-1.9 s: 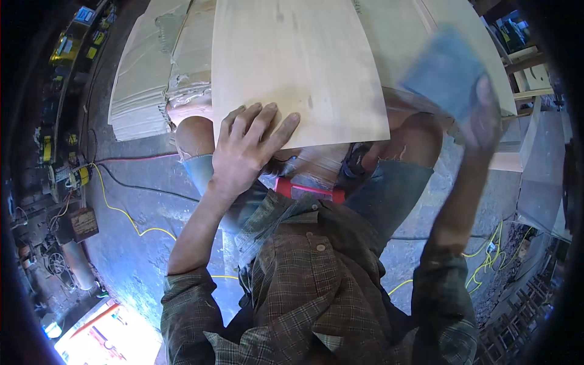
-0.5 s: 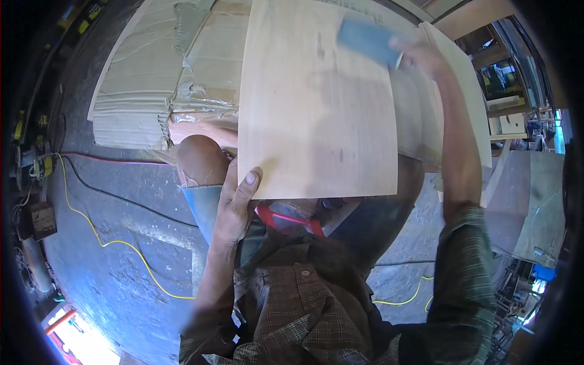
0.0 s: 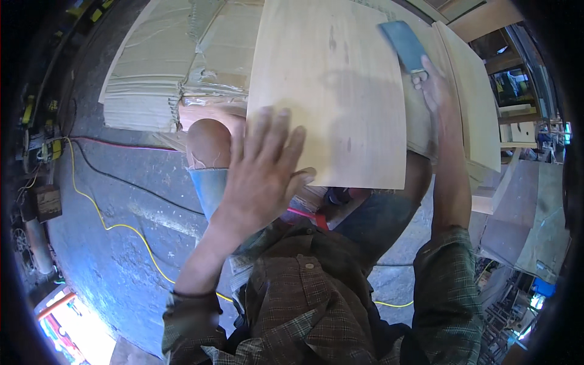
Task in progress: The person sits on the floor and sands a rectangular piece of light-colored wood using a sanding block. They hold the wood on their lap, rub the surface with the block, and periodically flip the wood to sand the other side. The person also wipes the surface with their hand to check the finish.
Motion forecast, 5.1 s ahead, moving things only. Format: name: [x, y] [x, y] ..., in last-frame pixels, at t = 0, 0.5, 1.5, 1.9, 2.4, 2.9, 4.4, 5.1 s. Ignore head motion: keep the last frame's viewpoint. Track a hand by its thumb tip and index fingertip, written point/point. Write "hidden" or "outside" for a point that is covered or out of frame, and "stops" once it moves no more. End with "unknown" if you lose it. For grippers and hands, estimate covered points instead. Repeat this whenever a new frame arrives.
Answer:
light rectangular wooden board: [330, 84] [327, 84] [327, 79] [321, 81] [337, 98] [337, 102] [333, 96] [338, 99]
blue-gray sanding block: [404, 46] [410, 50] [407, 50] [407, 48] [404, 66] [404, 68] [403, 68] [416, 68]
left hand: [302, 167]/[296, 124] [331, 61]/[326, 39] [334, 51]/[330, 31] [326, 31]/[319, 16] [343, 162]/[348, 137] [353, 173]/[352, 143] [352, 116]/[354, 91] [344, 137]/[353, 109]

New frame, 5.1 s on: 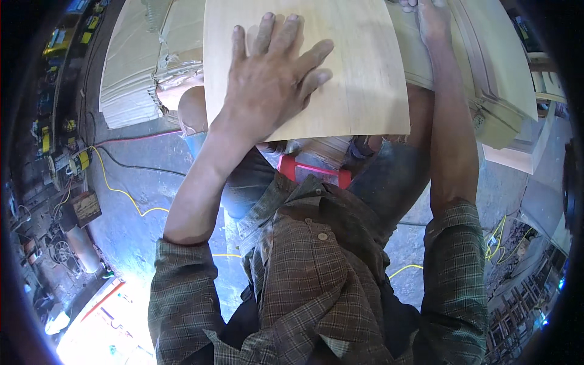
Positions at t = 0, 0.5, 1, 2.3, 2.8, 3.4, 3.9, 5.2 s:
light rectangular wooden board: [303, 38] [282, 40] [282, 48] [278, 58] [282, 43] [303, 24] [282, 31] [298, 10]
blue-gray sanding block: outside outside [435, 39] [316, 5] outside outside [318, 4] [290, 69]
left hand: [323, 79]/[327, 46] [314, 147]/[310, 97] [366, 255]/[385, 228] [227, 112]/[222, 81] [216, 114]/[226, 82] [223, 104]/[255, 86] [242, 102]/[254, 81] [221, 98]/[253, 79]
right hand: outside [433, 5]/[436, 6] [455, 52]/[457, 48] [314, 44]/[313, 17] outside [284, 2]/outside [301, 38]/outside [270, 142]/[269, 88]

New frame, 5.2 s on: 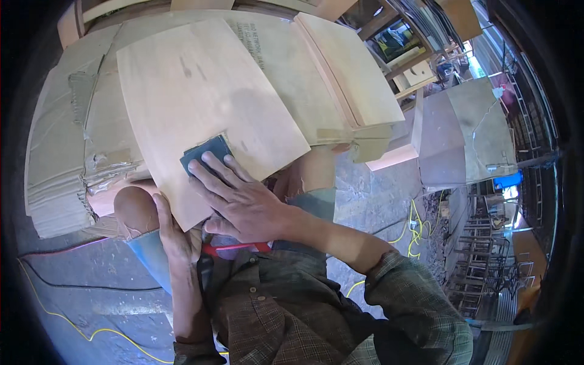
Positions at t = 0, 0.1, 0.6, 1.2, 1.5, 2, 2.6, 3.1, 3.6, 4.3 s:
light rectangular wooden board: [205, 105] [200, 103] [203, 106] [206, 112] [198, 122] [189, 122] [194, 123] [196, 124] [195, 122] [206, 128]
blue-gray sanding block: [208, 160] [186, 119] [182, 131] [160, 88] [215, 208] [245, 138] [242, 145] [310, 146] [369, 150] [324, 82]
left hand: [152, 196]/[173, 174] [151, 197]/[172, 175] [153, 200]/[167, 181] [160, 198]/[171, 178] [159, 196]/[173, 182] [161, 194]/[175, 177] [164, 202]/[177, 186] [162, 203]/[175, 192] [159, 201]/[174, 188] [149, 175]/[171, 161]
right hand: [207, 225]/[195, 179] [177, 177]/[172, 132] [180, 193]/[169, 146] [140, 142]/[143, 101] [237, 258]/[211, 223] [248, 176]/[237, 142] [242, 185]/[230, 146] [188, 74]/[183, 53] [376, 164]/[370, 158] [327, 101]/[317, 100]

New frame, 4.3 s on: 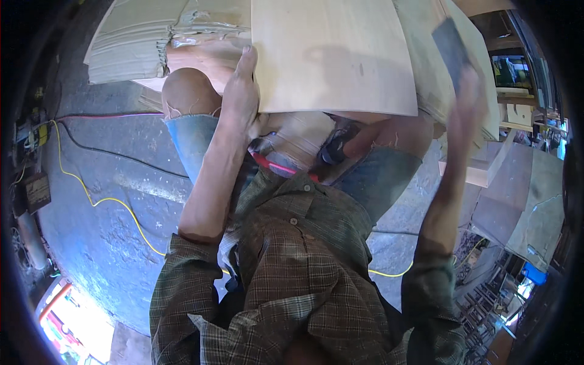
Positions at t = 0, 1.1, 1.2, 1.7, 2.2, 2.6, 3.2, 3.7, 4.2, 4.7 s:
light rectangular wooden board: [328, 32] [315, 4] [311, 2] [322, 8] [318, 5] [310, 5] [310, 4] [300, 2] [303, 7] [319, 10]
blue-gray sanding block: [454, 53] [402, 54] outside outside outside outside outside outside outside [389, 138]
left hand: [247, 47]/[275, 48] [250, 51]/[257, 42] [256, 59]/[257, 44] [239, 54]/[260, 50] [224, 54]/[250, 54] [222, 53]/[257, 53] [230, 52]/[260, 54] [219, 61]/[258, 55] [202, 66]/[259, 55] [236, 66]/[223, 51]
right hand: [451, 70]/[440, 67] [414, 63]/[404, 59] [415, 15]/[414, 11] outside outside [290, 33]/[271, 10] outside outside outside [432, 135]/[398, 117]

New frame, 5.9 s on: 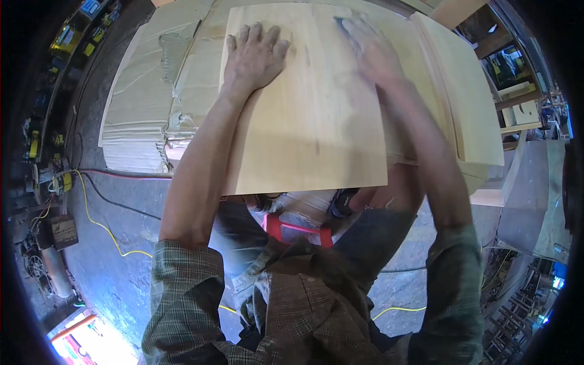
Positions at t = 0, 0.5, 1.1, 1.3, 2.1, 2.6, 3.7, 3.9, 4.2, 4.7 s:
light rectangular wooden board: [306, 91] [304, 107] [299, 91] [294, 89] [297, 100] [299, 111] [297, 103] [304, 99] stops
blue-gray sanding block: [347, 27] [360, 91] [330, 16] [317, 6] [405, 61] hidden [325, 117] [349, 264] [355, 96] [359, 38]
left hand: [285, 44]/[274, 28] [287, 43]/[277, 27] [290, 45]/[279, 27] [288, 49]/[276, 30] [299, 39]/[285, 28] [299, 31]/[285, 30] [280, 42]/[271, 34] stops
right hand: [354, 43]/[346, 21] [360, 126]/[353, 94] [336, 25]/[337, 8] [310, 15]/[316, 5] [419, 106]/[416, 91] [315, 37]/[312, 24] [330, 163]/[316, 134] [375, 266]/[359, 237] [357, 126]/[352, 98] [349, 53]/[351, 35]

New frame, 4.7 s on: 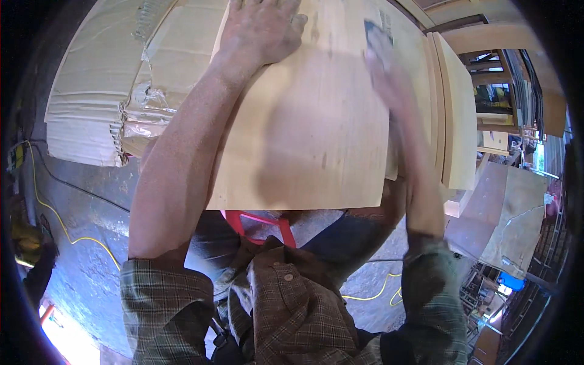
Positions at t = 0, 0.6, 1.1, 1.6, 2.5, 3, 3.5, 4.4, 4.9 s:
light rectangular wooden board: [303, 91] [304, 87] [308, 90] [307, 90] [307, 82] [318, 94] [311, 87] [307, 83] [304, 82]
blue-gray sanding block: [378, 38] [377, 16] [379, 15] [383, 21] [374, 248] [397, 196] [384, 85] [441, 25] [387, 26]
left hand: [294, 18]/outside [292, 20]/outside [291, 20]/outside [290, 19]/outside [317, 57]/[315, 30] [312, 253]/[312, 240] [284, 173]/[301, 177] [258, 179]/[278, 160] [269, 187]/[273, 172]
right hand: [363, 51]/[368, 32] [368, 22]/[370, 10] [365, 23]/[370, 10] [368, 27]/[371, 14] [393, 258]/[386, 244] [428, 212]/[418, 195] [413, 87]/[401, 87] [401, 45]/[399, 44] [395, 27]/[396, 35]

